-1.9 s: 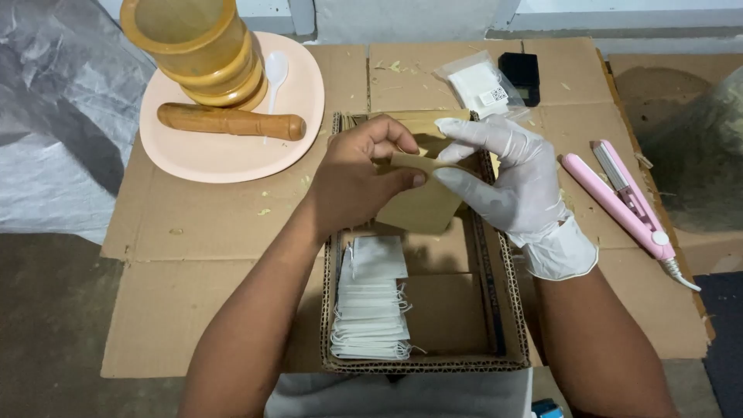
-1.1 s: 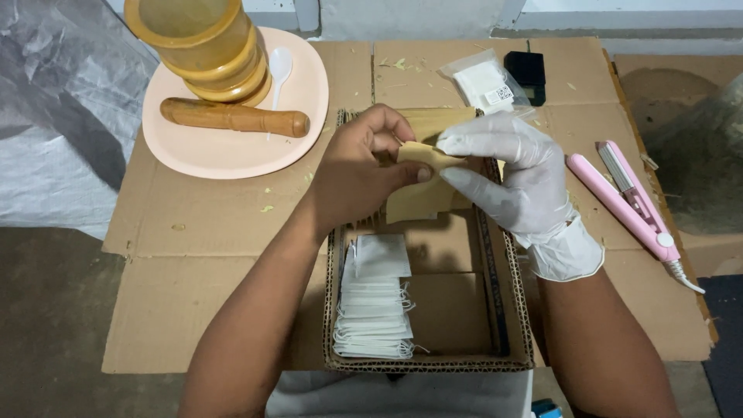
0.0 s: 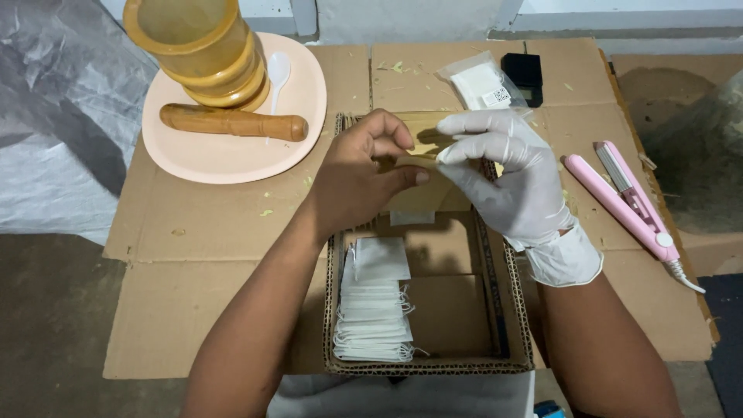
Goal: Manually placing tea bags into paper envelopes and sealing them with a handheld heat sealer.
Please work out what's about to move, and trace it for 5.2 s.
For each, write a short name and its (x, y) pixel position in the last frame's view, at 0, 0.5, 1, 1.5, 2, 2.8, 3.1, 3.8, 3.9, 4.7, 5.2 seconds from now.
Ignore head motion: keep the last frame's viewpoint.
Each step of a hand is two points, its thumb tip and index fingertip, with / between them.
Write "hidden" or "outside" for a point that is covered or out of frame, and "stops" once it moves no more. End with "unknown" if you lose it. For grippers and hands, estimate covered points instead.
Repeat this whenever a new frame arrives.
brown paper envelope: (418, 186) (425, 196) (428, 199) (421, 194) (427, 199) (432, 205) (432, 202) (425, 207) (425, 207) (417, 215) (424, 212)
left hand: (430, 176)/(410, 151) (425, 179)/(428, 162) (423, 189)/(423, 169) (416, 175)/(419, 167) (426, 184)/(429, 164) (424, 211)/(432, 168) (413, 191)/(420, 179) (417, 190)/(429, 172) (424, 199)/(432, 170) (397, 201)/(407, 201) (402, 202)/(413, 206)
right hand: (444, 159)/(445, 158) (448, 162)/(448, 165) (439, 167)/(440, 164) (435, 167)/(433, 166) (434, 168)/(435, 165) (438, 178)/(450, 174) (438, 181)/(446, 179) (436, 196)/(434, 190) (434, 196)/(429, 189) (427, 219)/(416, 192) (431, 173)/(433, 156)

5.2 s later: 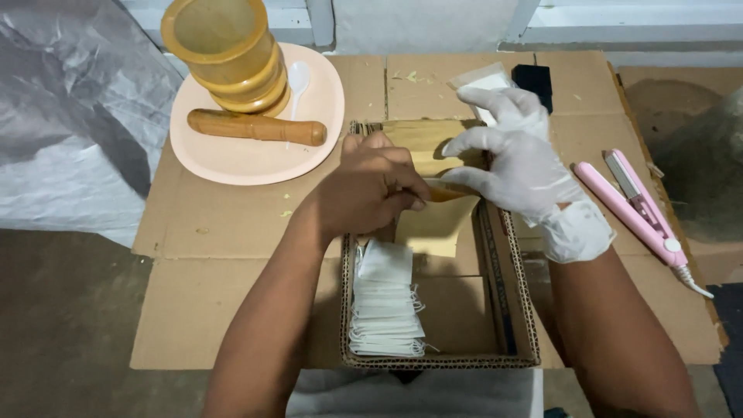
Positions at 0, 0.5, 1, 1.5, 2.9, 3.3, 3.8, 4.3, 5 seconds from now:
white tea bag with string: hidden (428, 170) (439, 151) (476, 130) (474, 145) (473, 150) (467, 154) (464, 148) (461, 146)
left hand: (418, 203)/(429, 207) (417, 211)/(420, 208) (422, 202)/(421, 199) (423, 188)/(422, 190) (425, 198)/(425, 160) (426, 198)/(416, 158) (428, 197)/(416, 160) (426, 187)/(416, 157) (423, 193)/(411, 162)
right hand: (446, 176)/(448, 160) (431, 179)/(442, 139) (450, 141)/(456, 129) (508, 116)/(508, 100) (478, 160)/(517, 83) (478, 163)/(512, 81) (463, 174)/(504, 85) (470, 158)/(502, 91) (473, 156)/(491, 99)

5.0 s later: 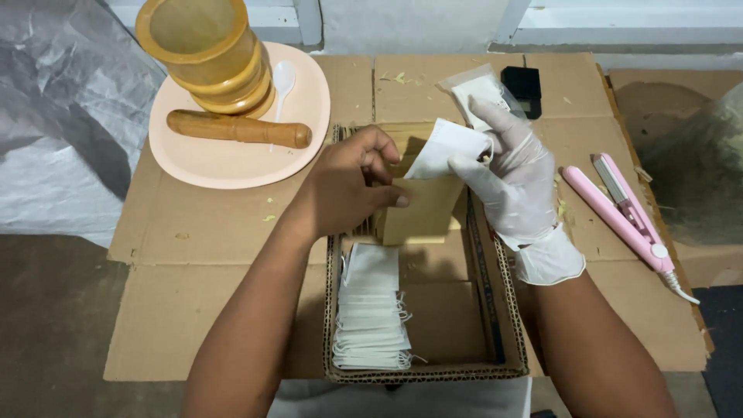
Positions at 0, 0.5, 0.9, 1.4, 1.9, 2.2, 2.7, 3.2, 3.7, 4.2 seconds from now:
white tea bag with string: (445, 152) (446, 157) (438, 160) (433, 160) (429, 161) (434, 160) (430, 163) (433, 162) (429, 168) (427, 173)
right hand: (457, 162)/(476, 104) (458, 159)/(477, 98) (449, 167)/(471, 111) (450, 170)/(476, 108) (445, 172)/(448, 136) (448, 166)/(458, 133) (440, 173)/(451, 143) (445, 173)/(454, 148) (442, 177)/(452, 157) (439, 178)/(448, 166)

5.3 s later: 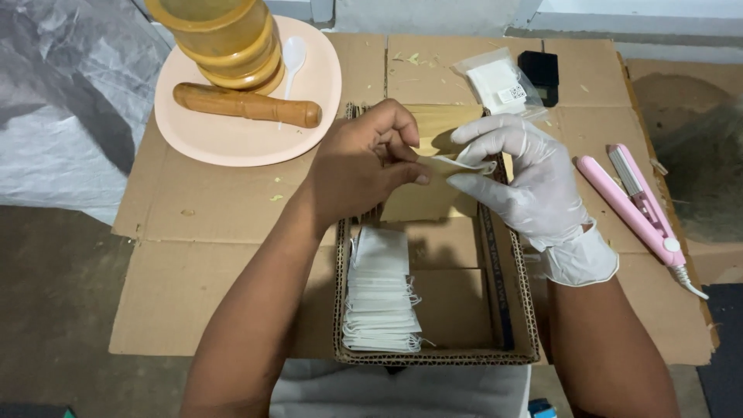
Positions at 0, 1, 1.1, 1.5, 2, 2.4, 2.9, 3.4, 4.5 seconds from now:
brown paper envelope: (432, 189) (430, 182) (431, 181) (435, 166) (436, 159) (443, 164) (445, 162) (440, 166) (437, 172)
white tea bag with string: (450, 164) (439, 152) (438, 151) (463, 124) (467, 119) hidden hidden hidden hidden
left hand: (426, 177)/(419, 147) (428, 189)/(417, 148) (427, 186)/(419, 147) (422, 190)/(409, 156) (408, 192)/(420, 146) (408, 196)/(418, 156) (406, 192)/(425, 147) (410, 198)/(425, 143) (416, 191)/(420, 151)
right hand: (445, 180)/(463, 162) (445, 166)/(443, 151) (441, 165)/(439, 151) (460, 140)/(462, 133) (475, 135)/(467, 135) (465, 152)/(465, 137) (467, 146)/(477, 157) (455, 146)/(450, 144) (451, 157)/(462, 145)

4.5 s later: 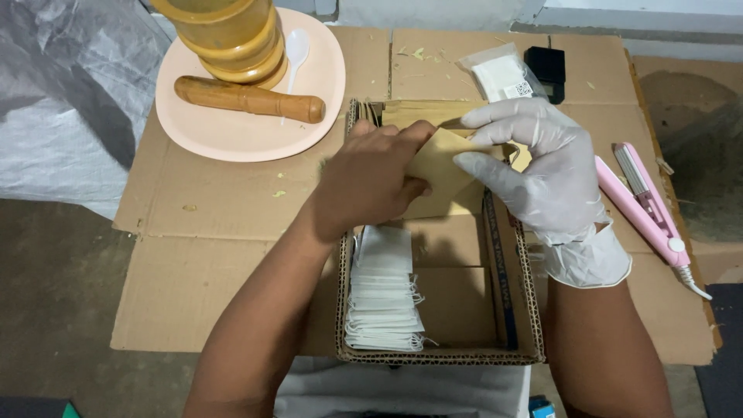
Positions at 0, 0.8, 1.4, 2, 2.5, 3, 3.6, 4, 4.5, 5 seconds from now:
brown paper envelope: (445, 170) (445, 174) (446, 179) (442, 186) (441, 186) (448, 175) (443, 185) (444, 185) (440, 190) (437, 192)
left hand: (423, 189)/(427, 148) (434, 179)/(422, 158) (432, 184)/(422, 170) (432, 189)/(427, 162) (433, 182)/(431, 163) (429, 167)/(425, 140) (432, 187)/(428, 166) (432, 177)/(436, 164) (442, 179)/(444, 169) (444, 180)/(435, 170)
right hand: (460, 155)/(472, 143) (447, 169)/(459, 155) (453, 161)/(467, 155) (443, 176)/(460, 163) (444, 181)/(453, 168) (475, 156)/(482, 103) (467, 166)/(465, 127) (488, 162)/(486, 135) (467, 156)/(462, 123) (462, 186)/(444, 156)

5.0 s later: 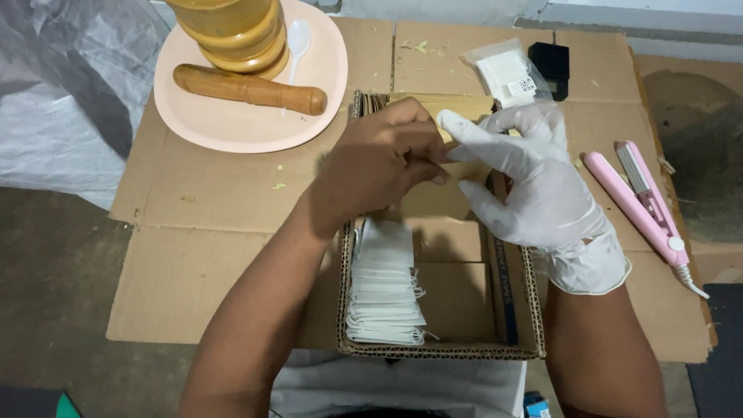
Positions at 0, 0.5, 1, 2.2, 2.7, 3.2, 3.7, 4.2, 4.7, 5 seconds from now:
brown paper envelope: (441, 186) (443, 182) (444, 185) (448, 181) (455, 176) (454, 173) (452, 176) (447, 174) (446, 164) (446, 161)
left hand: (448, 174)/(439, 163) (448, 170)/(442, 159) (446, 170)/(442, 160) (444, 178)/(429, 169) (447, 175)/(434, 166) (445, 157)/(450, 147) (444, 166)/(445, 142) (425, 178)/(431, 153) (433, 174)/(427, 146) (431, 162)/(425, 135)
right hand: (466, 180)/(449, 150) (451, 162)/(461, 99) (458, 161)/(476, 95) (462, 172)/(465, 108) (472, 165)/(476, 114) (474, 154)/(477, 111) (475, 149)/(469, 126) (459, 178)/(456, 144) (459, 176)/(465, 125) (461, 168)/(471, 116)

